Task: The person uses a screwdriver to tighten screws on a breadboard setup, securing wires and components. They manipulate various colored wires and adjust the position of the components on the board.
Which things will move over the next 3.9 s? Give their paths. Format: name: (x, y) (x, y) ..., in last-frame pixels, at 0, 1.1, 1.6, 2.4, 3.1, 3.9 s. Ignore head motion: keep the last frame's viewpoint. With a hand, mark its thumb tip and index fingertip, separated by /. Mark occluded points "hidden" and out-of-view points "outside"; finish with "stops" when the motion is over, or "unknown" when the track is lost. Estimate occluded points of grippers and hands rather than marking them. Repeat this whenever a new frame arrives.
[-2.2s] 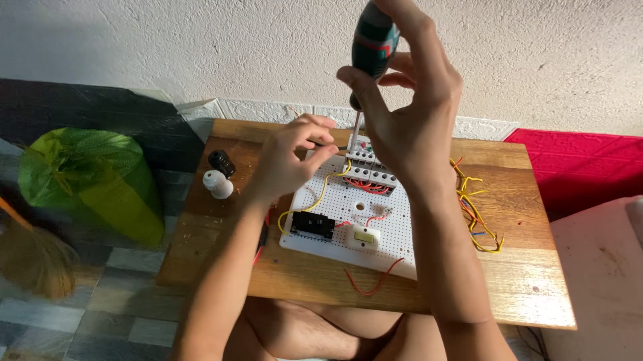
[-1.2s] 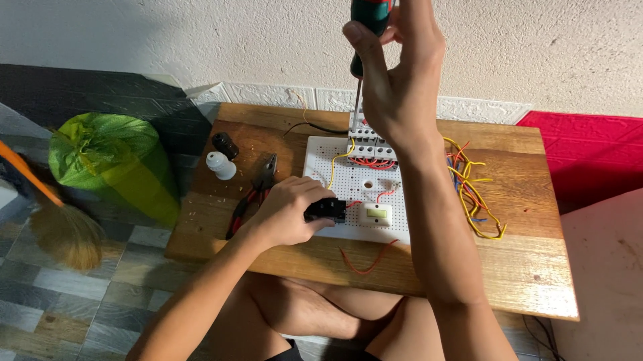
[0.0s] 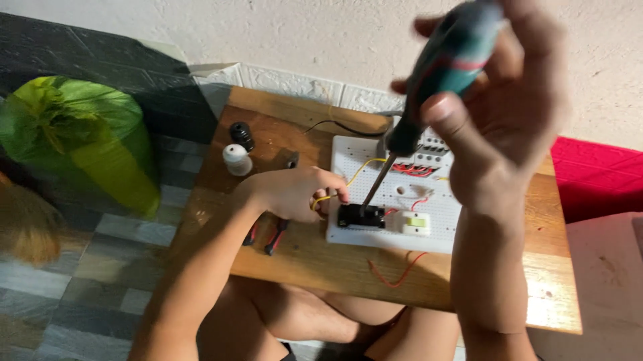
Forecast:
green-handled screwdriver: (422, 108) (375, 157) (379, 160) (376, 165) (372, 168) (377, 170)
left hand: (314, 211)/(343, 207) (304, 196)/(320, 210) (309, 210)/(317, 211) (306, 202)/(312, 205) (325, 214)/(320, 208) (332, 217)/(322, 208)
right hand: (431, 101)/outside (344, 164)/(396, 102) (365, 150)/(399, 106) (345, 177)/(389, 125) (376, 185)/(380, 122) (384, 180)/(391, 120)

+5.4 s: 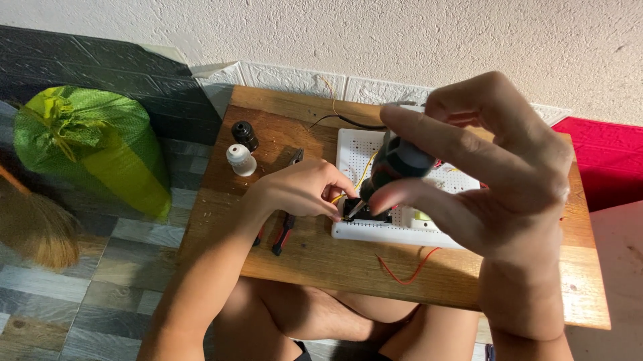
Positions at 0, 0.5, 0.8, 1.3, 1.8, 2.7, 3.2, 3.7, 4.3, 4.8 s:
green-handled screwdriver: (387, 172) (391, 179) (398, 166) (388, 173) (395, 164) (394, 178) (393, 173) (389, 184) (396, 167) (400, 184)
white breadboard with components: (397, 213) (397, 213) (397, 213) (397, 213) (397, 213) (397, 213) (397, 213) (410, 214) (411, 204) (443, 195)
yellow wire: (362, 175) (362, 175) (362, 175) (362, 174) (363, 175) (362, 174) (362, 175) (365, 170) (361, 173) (341, 196)
left hand: (337, 223)/(353, 204) (337, 221)/(353, 204) (336, 219)/(352, 203) (336, 219)/(352, 203) (334, 217)/(352, 203) (333, 215)/(351, 203) (337, 222)/(351, 202) (352, 228)/(334, 205) (354, 228)/(336, 207) (353, 229)/(331, 200)
right hand: (377, 202)/(395, 113) (405, 176)/(400, 138) (384, 154)/(410, 104) (399, 168)/(396, 110) (382, 158)/(403, 100) (402, 186)/(396, 132) (392, 184)/(399, 121) (403, 190)/(392, 135) (381, 166)/(411, 124) (423, 200)/(403, 153)

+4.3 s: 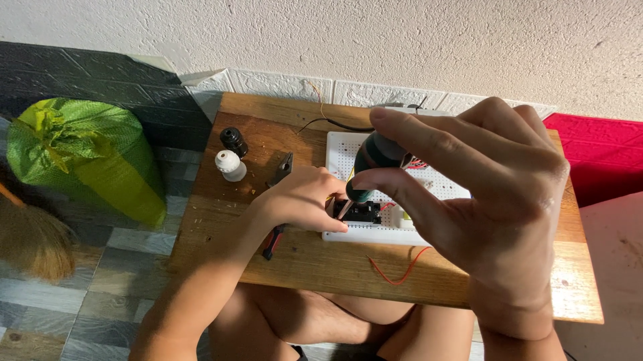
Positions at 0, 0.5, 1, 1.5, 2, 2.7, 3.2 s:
green-handled screwdriver: (370, 168) (372, 185) (377, 170) (375, 165) stops
white breadboard with components: (387, 204) (400, 192) stops
yellow wire: (350, 175) (329, 198) stops
right hand: (356, 167)/(382, 125) (395, 200)/(373, 154) (372, 176)/(372, 132) (365, 163)/(378, 121) (363, 159)/(378, 124) (360, 159)/(378, 121) (358, 157)/(378, 123)

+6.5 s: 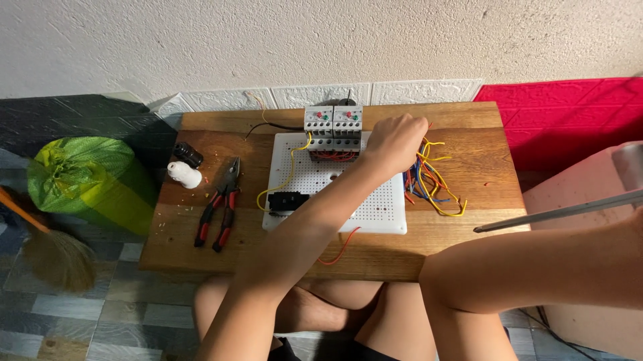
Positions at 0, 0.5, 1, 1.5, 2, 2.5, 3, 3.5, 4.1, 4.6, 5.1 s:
green-handled screwdriver: hidden hidden (520, 80) (375, 59) (381, 63) (385, 62) (398, 62) (408, 63) (399, 63) (347, 45) (332, 46)
yellow wire: (422, 155) (365, 105) (318, 110) (299, 133) (301, 131) (297, 128) (303, 133) (290, 125) (312, 146) (326, 163) (320, 152)
left hand: (404, 148)/(416, 139) (363, 116)/(366, 129) (324, 138)/(325, 145) (313, 135)/(319, 144) (304, 124)/(323, 118) (306, 128)/(316, 135) (307, 134)/(305, 135) (297, 130)/(297, 126) (317, 155)/(329, 151) (336, 178)/(319, 171) (333, 166)/(319, 156)

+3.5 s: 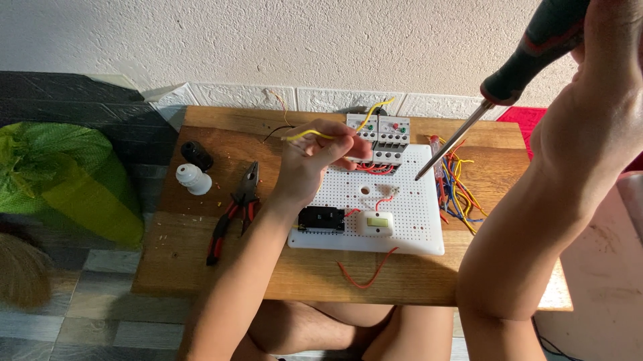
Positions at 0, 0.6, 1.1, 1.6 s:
green-handled screwdriver: (504, 84) (501, 84) (470, 60) (445, 59)
yellow wire: (342, 135) (366, 160) (374, 178) (366, 166)
left hand: (349, 141)/(350, 137) (373, 171)/(381, 167) (384, 195)/(366, 186) (379, 181)/(366, 170)
right hand: outside/(574, 41) outside/(568, 45) outside/(559, 1) outside

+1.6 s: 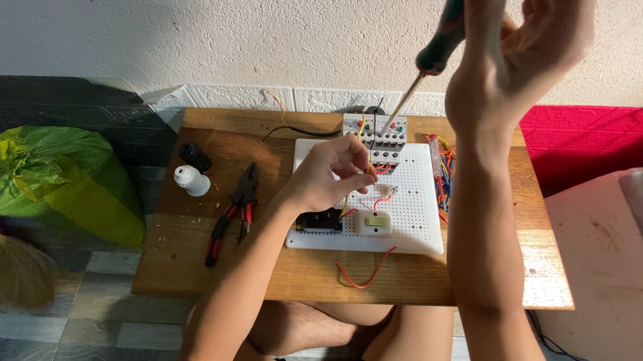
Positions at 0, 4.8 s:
green-handled screwdriver: (434, 57) (426, 71)
left hand: (374, 181)/(361, 170) (362, 160)/(356, 169)

